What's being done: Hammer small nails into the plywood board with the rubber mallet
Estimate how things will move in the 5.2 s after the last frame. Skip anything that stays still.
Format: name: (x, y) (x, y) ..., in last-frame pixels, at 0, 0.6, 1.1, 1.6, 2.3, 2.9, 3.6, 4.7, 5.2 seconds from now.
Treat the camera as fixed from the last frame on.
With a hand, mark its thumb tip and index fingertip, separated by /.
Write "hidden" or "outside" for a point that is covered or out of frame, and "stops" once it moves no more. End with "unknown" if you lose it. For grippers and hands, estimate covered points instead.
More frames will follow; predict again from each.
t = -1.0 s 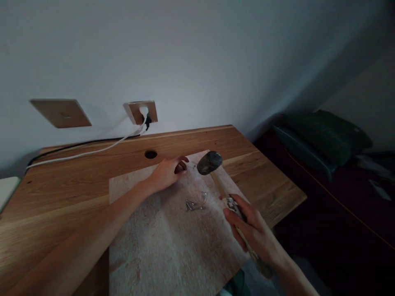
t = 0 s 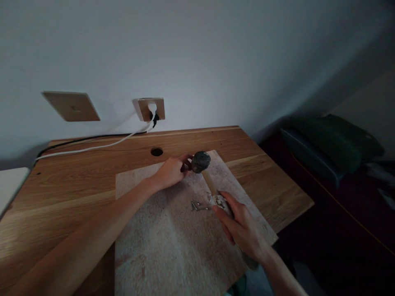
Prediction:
rubber mallet with wooden handle: (216, 197) (221, 203) (235, 207) stops
left hand: (189, 172)/(195, 163) (189, 173)/(194, 164) (191, 161)/(187, 170) (186, 152)/(190, 168) (189, 157)/(189, 171) (191, 203)/(194, 205) (188, 205)/(191, 208) (183, 171)/(186, 173) (181, 171)/(181, 173)
right hand: (213, 207)/(210, 203) (216, 211)/(213, 205) (231, 213)/(228, 211) (232, 214)/(228, 206) (232, 213)/(228, 206) (231, 214)/(227, 209) (231, 214)/(227, 207) (231, 213)/(228, 206) (232, 213)/(227, 211)

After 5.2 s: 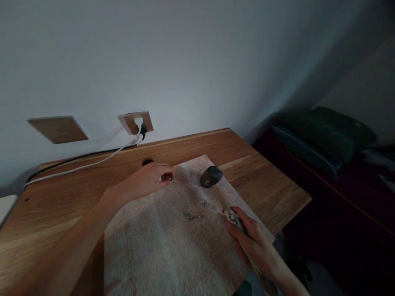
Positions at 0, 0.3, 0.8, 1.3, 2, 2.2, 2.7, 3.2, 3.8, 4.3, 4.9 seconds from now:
rubber mallet with wooden handle: (228, 210) (228, 211) (228, 211) (228, 211) (229, 211) (228, 211) (228, 212) (225, 211) (203, 209) (203, 211) (211, 212)
right hand: (225, 219)/(222, 217) (224, 219)/(222, 215) (225, 221)/(223, 219) (224, 220)/(224, 221) (224, 220)/(223, 219) (223, 219)/(223, 219) (224, 219)/(224, 222) (219, 221)/(218, 219) (196, 219)/(198, 215) (197, 221)/(198, 214) (205, 222)/(205, 214)

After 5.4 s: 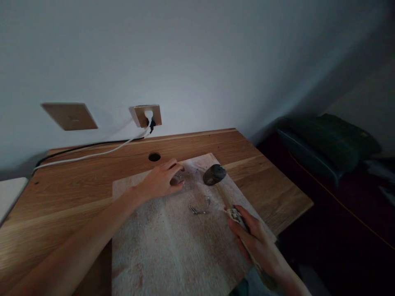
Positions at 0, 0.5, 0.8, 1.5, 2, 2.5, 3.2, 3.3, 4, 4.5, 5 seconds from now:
rubber mallet with wooden handle: (231, 210) (230, 209) (230, 209) (231, 210) (231, 210) (230, 210) (230, 209) (231, 210) (231, 210) (206, 210) (200, 208)
left hand: (182, 181)/(183, 172) (182, 184)/(191, 186) (183, 188)/(192, 192) (206, 199)/(202, 201) (173, 176)/(175, 178) (168, 177)/(171, 180) (170, 179)/(175, 181) (169, 179)/(176, 180) (171, 180)/(169, 179) stops
right hand: (227, 218)/(225, 215) (227, 219)/(225, 217) (226, 218)/(225, 217) (227, 219)/(224, 214) (227, 220)/(223, 212) (227, 220)/(223, 214) (226, 222)/(224, 215) (226, 221)/(224, 216) (226, 218)/(224, 217) (202, 219)/(200, 212) (195, 217)/(195, 209)

